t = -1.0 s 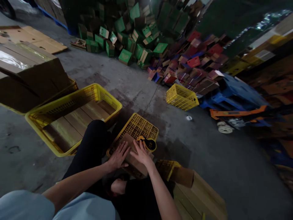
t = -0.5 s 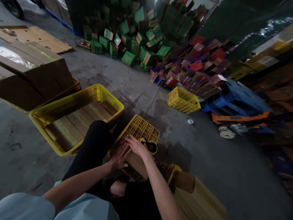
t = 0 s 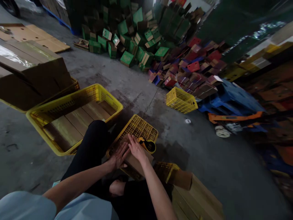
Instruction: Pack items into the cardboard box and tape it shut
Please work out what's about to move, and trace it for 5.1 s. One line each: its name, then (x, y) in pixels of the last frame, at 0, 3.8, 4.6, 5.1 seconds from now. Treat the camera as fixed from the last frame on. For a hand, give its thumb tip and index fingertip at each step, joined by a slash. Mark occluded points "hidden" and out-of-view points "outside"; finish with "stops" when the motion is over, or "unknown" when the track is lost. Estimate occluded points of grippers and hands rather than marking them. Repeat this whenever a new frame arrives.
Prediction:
yellow tape dispenser: (147, 145) (139, 152) stops
left hand: (128, 166)/(130, 148) (130, 143)/(128, 142) (129, 141)/(127, 139) (127, 139)/(125, 137)
right hand: (131, 145)/(129, 136) (137, 150)/(137, 153) (136, 149)/(139, 155) (137, 150)/(140, 156)

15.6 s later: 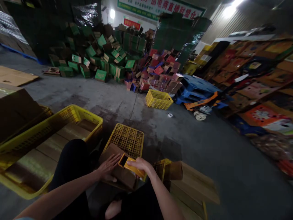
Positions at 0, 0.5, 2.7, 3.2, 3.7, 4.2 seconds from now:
small brown cardboard box: (118, 167) (117, 165) (114, 159) stops
left hand: (117, 179)/(122, 158) (117, 180)/(122, 157) (115, 175)/(124, 160) (115, 180)/(124, 159) (117, 183)/(127, 164) (117, 181)/(127, 165)

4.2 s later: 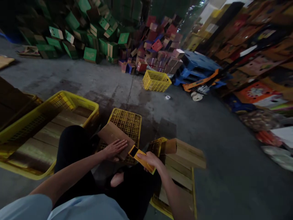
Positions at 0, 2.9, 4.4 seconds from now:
small brown cardboard box: (116, 140) (115, 134) (117, 152)
yellow tape dispenser: (142, 159) (134, 158) hidden
left hand: (120, 159)/(128, 145) (113, 128)/(112, 121) (117, 161)/(122, 141)
right hand: (139, 154)/(143, 163) (130, 151)/(132, 159) unknown

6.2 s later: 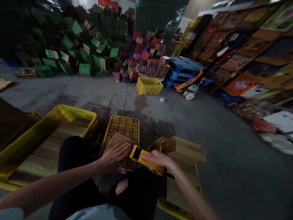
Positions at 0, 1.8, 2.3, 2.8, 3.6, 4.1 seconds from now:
small brown cardboard box: (118, 150) (118, 159) (120, 159) (122, 160) (121, 158) (119, 155)
yellow tape dispenser: (146, 159) (122, 152) (123, 151) (128, 155) (127, 153) hidden
left hand: (125, 174)/(131, 148) (105, 142)/(108, 138) (113, 157)/(112, 142) (114, 163)/(113, 144) (116, 166)/(118, 147) (113, 164)/(116, 144)
right hand: (142, 157)/(148, 164) (117, 150)/(123, 156) (117, 149)/(122, 155) (123, 151)/(128, 158) (122, 150)/(128, 157) unknown

